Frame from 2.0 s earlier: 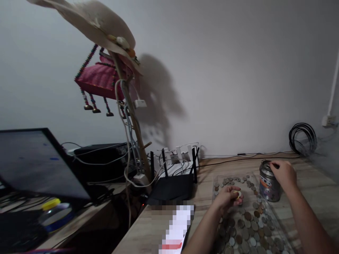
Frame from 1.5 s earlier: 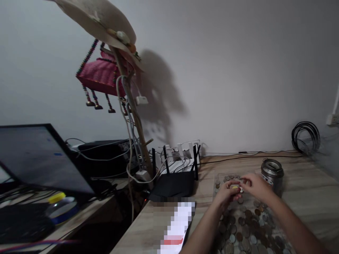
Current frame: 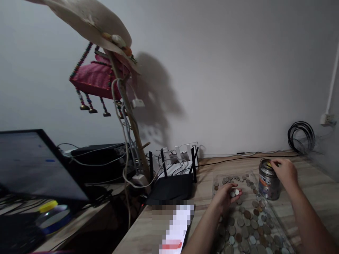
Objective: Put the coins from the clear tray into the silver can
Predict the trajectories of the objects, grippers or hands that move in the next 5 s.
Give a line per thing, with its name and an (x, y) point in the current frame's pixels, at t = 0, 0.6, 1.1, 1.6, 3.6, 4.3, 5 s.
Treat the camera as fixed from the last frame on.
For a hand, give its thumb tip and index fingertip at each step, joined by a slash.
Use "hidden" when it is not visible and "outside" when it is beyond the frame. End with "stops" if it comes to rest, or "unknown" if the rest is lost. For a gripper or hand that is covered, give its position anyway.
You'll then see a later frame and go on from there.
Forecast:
handful of coins: hidden hidden hidden hidden (258, 231) (264, 237) (240, 197)
left hand: (234, 186)/(236, 186) (229, 178)/(238, 183) (231, 181)/(238, 186) (226, 176)/(237, 182) (259, 248)/(261, 239) outside (241, 191)/(246, 192)
right hand: (272, 162)/(272, 163) (242, 187)/(241, 187) (269, 163)/(270, 165) (240, 191)/(236, 190) outside/(256, 239) outside (242, 189)/(240, 190)

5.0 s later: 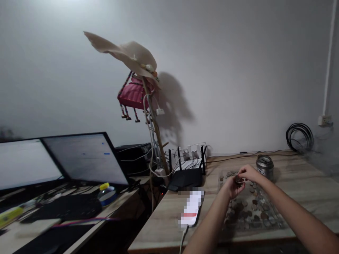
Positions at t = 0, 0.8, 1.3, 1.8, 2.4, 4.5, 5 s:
handful of coins: (238, 181) (232, 175) (232, 178) (232, 177) (231, 178) hidden hidden
left hand: (239, 177)/(242, 178) (235, 173)/(234, 170) (235, 172)/(237, 172) (230, 167)/(237, 171) (230, 168)/(237, 171) (237, 193)/(232, 189) unknown
right hand: (239, 175)/(237, 177) (241, 166)/(239, 166) (261, 157)/(260, 158) (237, 176)/(235, 178) (264, 155)/(265, 158) unknown

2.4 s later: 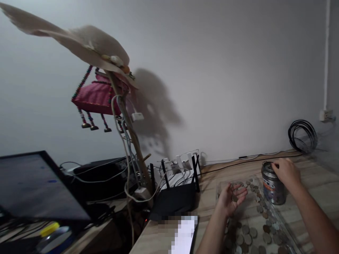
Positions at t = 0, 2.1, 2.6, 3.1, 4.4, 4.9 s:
handful of coins: hidden hidden hidden (262, 244) (241, 206) (235, 197)
left hand: (232, 182)/(241, 185) (244, 219)/(237, 214) unknown

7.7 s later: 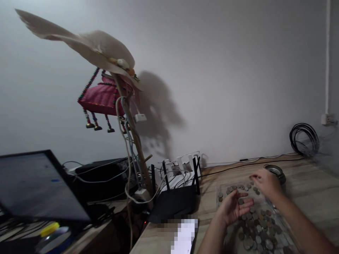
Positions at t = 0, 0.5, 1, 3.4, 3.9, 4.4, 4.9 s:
copper coin: (253, 179) (274, 169) hidden hidden hidden hidden hidden
handful of coins: hidden hidden hidden (273, 250) (254, 220) (241, 199) (240, 206)
left hand: (237, 189)/(247, 195) (236, 188)/(245, 193) (229, 182)/(243, 185) outside unknown
right hand: (254, 178)/(253, 179) (274, 168)/(274, 170) (240, 201)/(240, 202) outside (273, 253)/(276, 251) (246, 181)/(245, 184) (271, 166)/(270, 166)

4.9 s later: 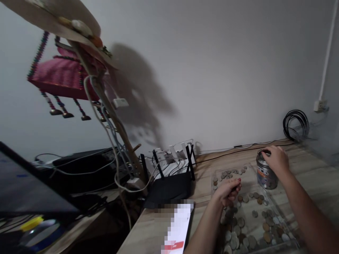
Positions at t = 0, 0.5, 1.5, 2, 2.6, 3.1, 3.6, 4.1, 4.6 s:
handful of coins: (233, 190) (234, 188) (234, 188) (235, 188) (234, 187) (234, 187) (234, 186) (237, 186) (234, 183)
silver coin: hidden hidden hidden hidden hidden hidden hidden (243, 173) (266, 154)
left hand: (240, 178)/(238, 185) (234, 176)/(238, 186) (241, 181)/(240, 185) (239, 182)/(240, 184) (238, 181)/(239, 178) (237, 186)/(238, 178) (238, 180)/(239, 179) (236, 177)/(241, 180) (234, 180)/(238, 178)
right hand: (264, 152)/(263, 152) (238, 184)/(237, 183) (267, 154)/(265, 153) (269, 154)/(267, 153) (238, 176)/(234, 177) (267, 152)/(265, 151) (236, 184)/(234, 183) (242, 172)/(242, 172) (267, 153)/(267, 154)

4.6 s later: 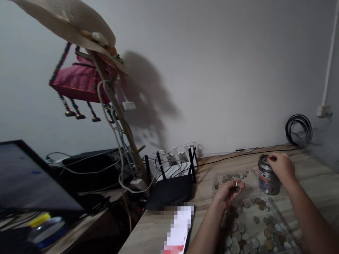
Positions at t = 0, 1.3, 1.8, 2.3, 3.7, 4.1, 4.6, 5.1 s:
handful of coins: hidden hidden hidden hidden (239, 227) (243, 236) (245, 246) (238, 204)
left hand: (236, 184)/(240, 182) (235, 180)/(243, 183) (232, 178)/(239, 181) (229, 173)/(240, 176) (237, 235)/(236, 234) outside/(246, 249) outside (240, 195)/(245, 198)
right hand: (269, 158)/(270, 158) (245, 177)/(242, 178) (270, 158)/(270, 159) unknown

